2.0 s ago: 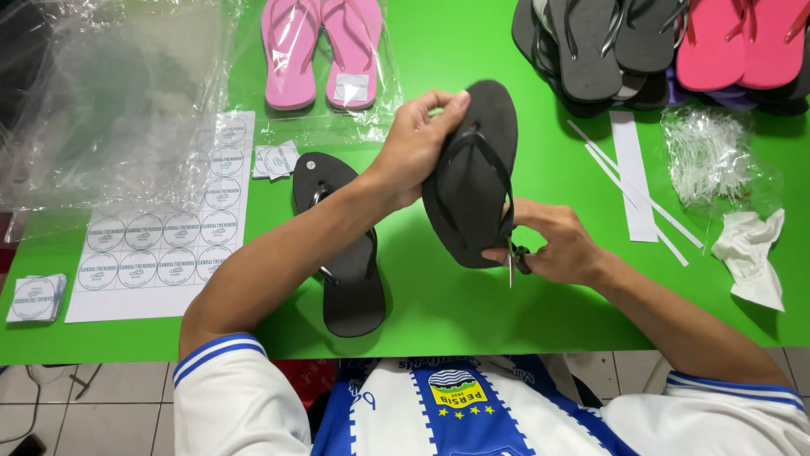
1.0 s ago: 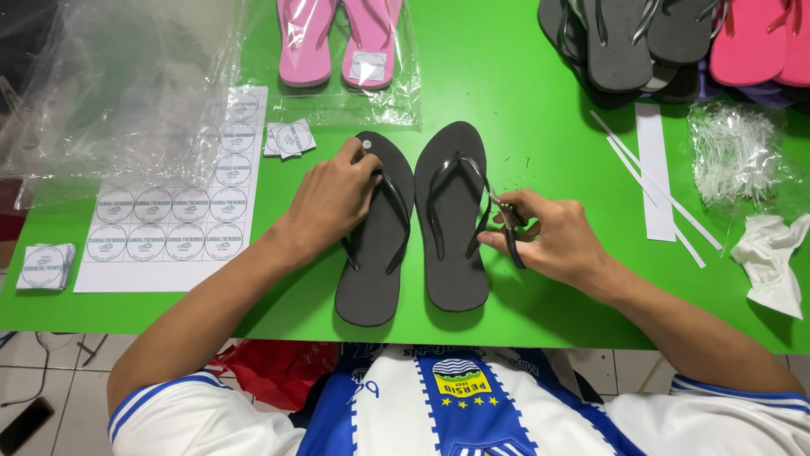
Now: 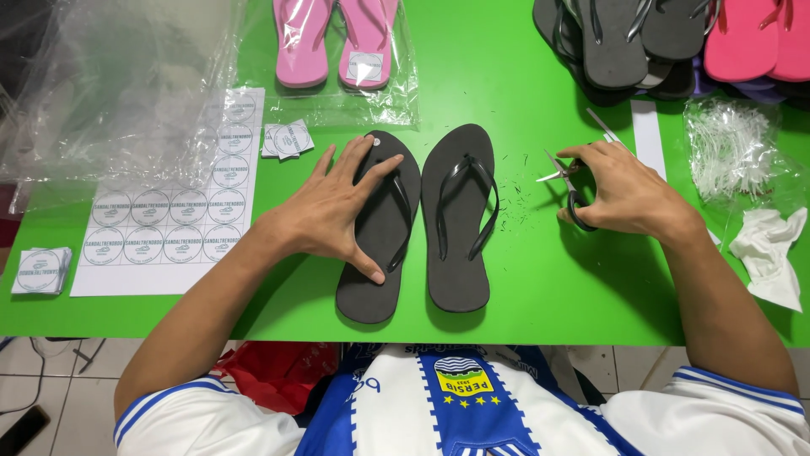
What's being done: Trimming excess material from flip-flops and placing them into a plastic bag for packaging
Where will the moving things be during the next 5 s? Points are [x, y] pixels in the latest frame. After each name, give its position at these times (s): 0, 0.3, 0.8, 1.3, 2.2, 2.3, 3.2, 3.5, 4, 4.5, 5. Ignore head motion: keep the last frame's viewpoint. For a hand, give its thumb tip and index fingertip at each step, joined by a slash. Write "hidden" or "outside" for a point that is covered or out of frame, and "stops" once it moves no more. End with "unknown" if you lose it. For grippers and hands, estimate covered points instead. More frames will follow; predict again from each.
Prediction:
plain black flip-flop: [458, 218] [458, 218] [458, 218] [458, 218] [458, 218] [458, 218] [458, 218] [458, 218] [458, 218] [458, 218] [483, 176]
black flip-flop with round sticker: [378, 228] [378, 228] [376, 216] [416, 174] [453, 143] [449, 143] [474, 192] [449, 178] [411, 210] [392, 200] [360, 228]
black-handled scissors: [567, 181] [561, 179] [547, 185] [549, 178] stops
left hand: [381, 288]/[404, 158] [396, 206]/[379, 129] [352, 138]/[353, 140] [345, 138]/[330, 138] [419, 214]/[380, 234] [425, 219]/[384, 240] [420, 221]/[390, 244] [376, 167]/[367, 159] [357, 162]/[364, 99] [330, 137]/[327, 115] [343, 139]/[345, 134]
right hand: [563, 219]/[563, 153] [564, 215]/[570, 152] [555, 212]/[550, 164] [508, 253]/[478, 230] [502, 217]/[511, 163] [493, 228]/[499, 175] [475, 263]/[499, 186] [499, 258]/[502, 180] [456, 312]/[429, 279] [465, 319]/[459, 257] [538, 227]/[531, 216]

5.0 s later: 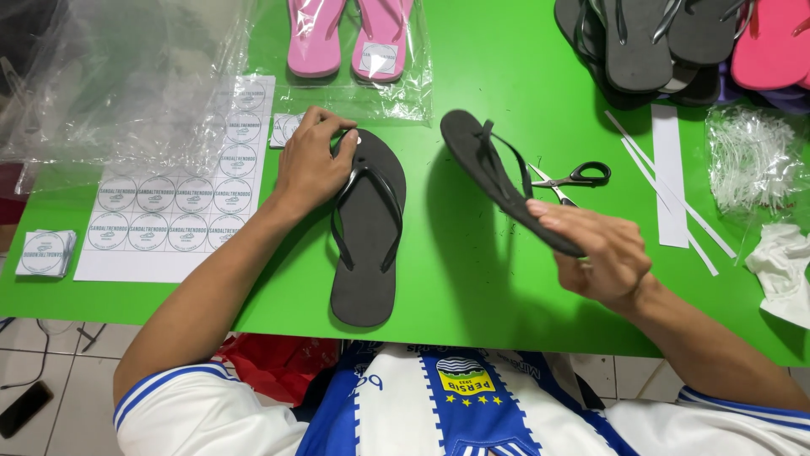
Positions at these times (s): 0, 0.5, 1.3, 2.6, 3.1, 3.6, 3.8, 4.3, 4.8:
plain black flip-flop: [504, 187] [474, 176] [503, 226] [479, 201] [474, 190] [474, 190] [474, 190] [442, 207] [445, 210]
black flip-flop with round sticker: [368, 228] [365, 248] [365, 248] [365, 248] [368, 247] [440, 227] [458, 230] [512, 198] [505, 217]
left hand: [354, 134]/[356, 129] [401, 185]/[393, 172] [438, 256]/[445, 252] [405, 183]/[395, 144] [354, 200]/[359, 176] [395, 177]/[403, 151] [432, 202]/[441, 170] [428, 220]/[434, 176] [439, 247]/[431, 201]
right hand: [552, 237]/[545, 225] [545, 219]/[563, 217] [494, 276]/[541, 243] [481, 248]/[491, 201] [485, 257]/[492, 204] [497, 264]/[487, 216] [481, 285]/[492, 198] [534, 225]/[546, 157] [526, 247]/[531, 177]

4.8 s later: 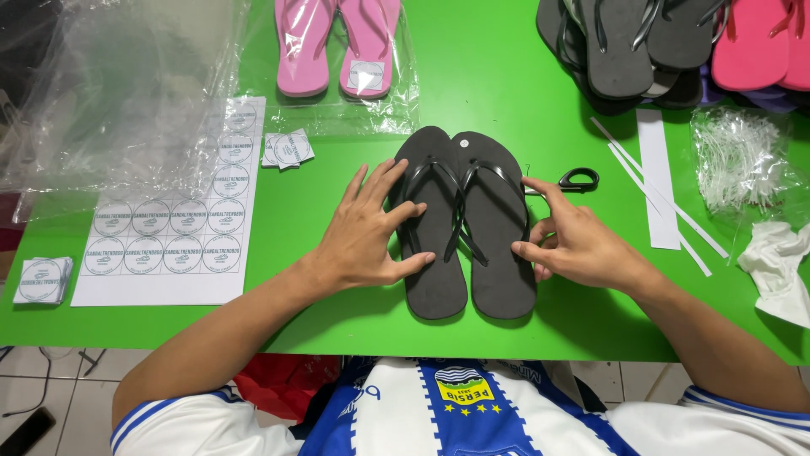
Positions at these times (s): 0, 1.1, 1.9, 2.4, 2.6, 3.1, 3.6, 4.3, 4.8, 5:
plain black flip-flop: [430, 222] [450, 247] stops
black flip-flop with round sticker: [494, 225] [511, 235] stops
black-handled scissors: [564, 185] [564, 185] [564, 185] [564, 185] [564, 185] [557, 195] [562, 195] [558, 191] [580, 197] [569, 209]
thin plastic tag string: hidden hidden hidden [511, 227] [523, 215] [497, 222] [507, 213] [517, 157] [504, 147] [522, 146]
left hand: [431, 257]/[422, 212] [435, 245]/[429, 202] [460, 234]/[469, 211] [514, 199]/[524, 185] [513, 198]/[525, 194] [504, 202]/[508, 185] [503, 197]/[509, 189] [498, 190]/[505, 175] [506, 189]/[510, 178] [514, 185]/[519, 177]
right hand: [517, 254]/[519, 184] [721, 250]/[748, 241] [620, 228]/[641, 215] [522, 245]/[536, 246] [519, 258]/[528, 236] [576, 227]/[578, 189] [601, 209]/[568, 171] [568, 205]/[555, 180] [566, 208]/[584, 175] [559, 214]/[572, 190]

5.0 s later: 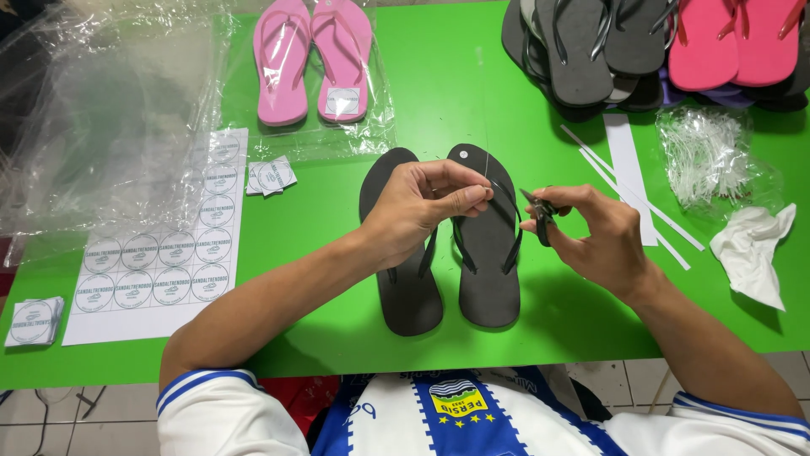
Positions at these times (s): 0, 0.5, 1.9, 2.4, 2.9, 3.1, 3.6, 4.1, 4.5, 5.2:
black-handled scissors: [539, 212] [523, 222] [529, 237] [520, 242] [521, 244] [522, 243] [524, 245] [521, 245] [522, 246] [561, 214]
thin plastic tag string: [487, 155] [524, 176] [521, 211] [528, 183] [534, 186] [529, 183] [534, 185] [532, 188] [520, 201] [499, 213]
left hand: [483, 192]/[489, 184] [491, 205]/[495, 200] [494, 212]/[498, 211] [493, 217]/[495, 214] [494, 223]/[499, 218] [495, 223]/[499, 219] [496, 224]/[498, 219] [498, 232]/[496, 224] [498, 233]/[496, 227] [484, 203]/[487, 192]
right hand: [533, 217]/[541, 193] [520, 228]/[525, 203] [522, 247]/[530, 220] [509, 247]/[515, 223] [511, 249]/[520, 225] [512, 247]/[521, 223] [515, 248]/[523, 228] [512, 249]/[521, 224] [511, 250]/[521, 226] [535, 221]/[560, 191]

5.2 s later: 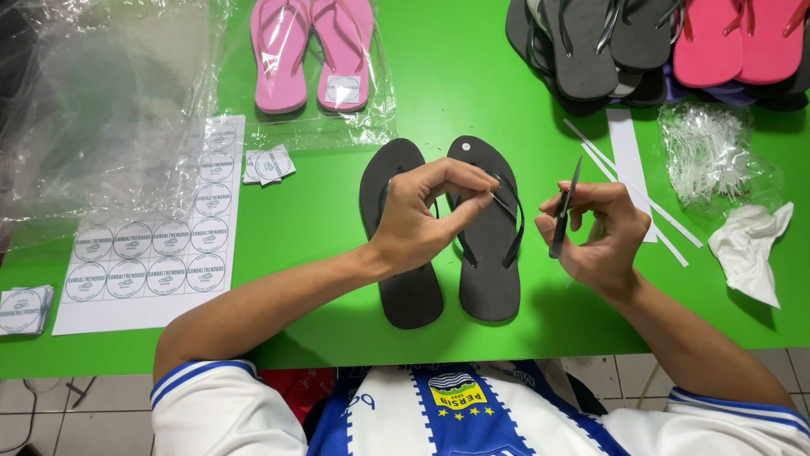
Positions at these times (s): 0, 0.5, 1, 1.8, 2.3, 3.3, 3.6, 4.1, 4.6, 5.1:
black-handled scissors: [564, 209] [546, 204] [530, 216] [522, 227] [519, 228] [521, 231] [520, 233] [517, 236] [528, 221] [568, 198]
thin plastic tag string: [504, 206] [512, 216] [509, 215] [505, 204] [501, 163] [510, 174] [524, 161] [525, 179] [523, 169] [454, 179]
left hand: [488, 196]/[492, 185] [497, 208]/[504, 199] [497, 207]/[505, 188] [491, 194]/[498, 183] [489, 194]/[493, 189] [491, 202]/[490, 195] [489, 198]/[491, 196] [492, 207]/[494, 202] [487, 196]/[489, 192] [411, 199]/[409, 200]
right hand: [538, 215]/[564, 186] [521, 215]/[539, 187] [512, 228]/[523, 199] [507, 233]/[519, 207] [510, 232]/[521, 210] [509, 231]/[518, 212] [508, 234]/[519, 214] [507, 243]/[516, 218] [520, 232]/[533, 203] [562, 221]/[579, 191]

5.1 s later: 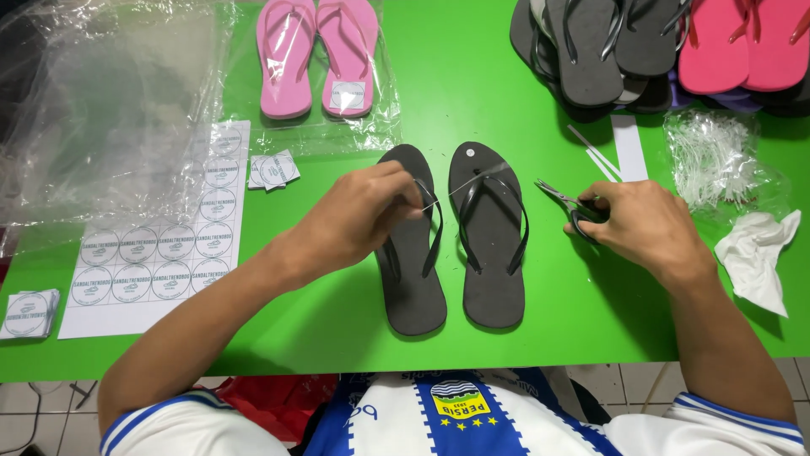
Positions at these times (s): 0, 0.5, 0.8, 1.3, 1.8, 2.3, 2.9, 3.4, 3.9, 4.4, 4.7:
thin plastic tag string: [458, 189] [392, 225] [408, 223] [417, 240] [438, 224] [459, 206] stops
left hand: [415, 208]/[413, 209] [354, 257]/[353, 259] [377, 255]/[370, 256] [398, 234]/[392, 239] [423, 218]/[410, 220] [450, 212]/[447, 209] [448, 202]/[455, 204] [451, 207]/[453, 192] [453, 211]/[454, 199] [456, 212]/[463, 209] [454, 210]/[463, 189]
right hand: [566, 230]/[583, 199] [567, 206]/[581, 178] [518, 225]/[513, 212] [464, 214]/[465, 197] [474, 219]/[484, 211] [477, 205]/[472, 203] [465, 215]/[464, 212] [463, 212]/[461, 212] [461, 215]/[461, 215] [464, 209]/[466, 207] [463, 210]/[466, 208]

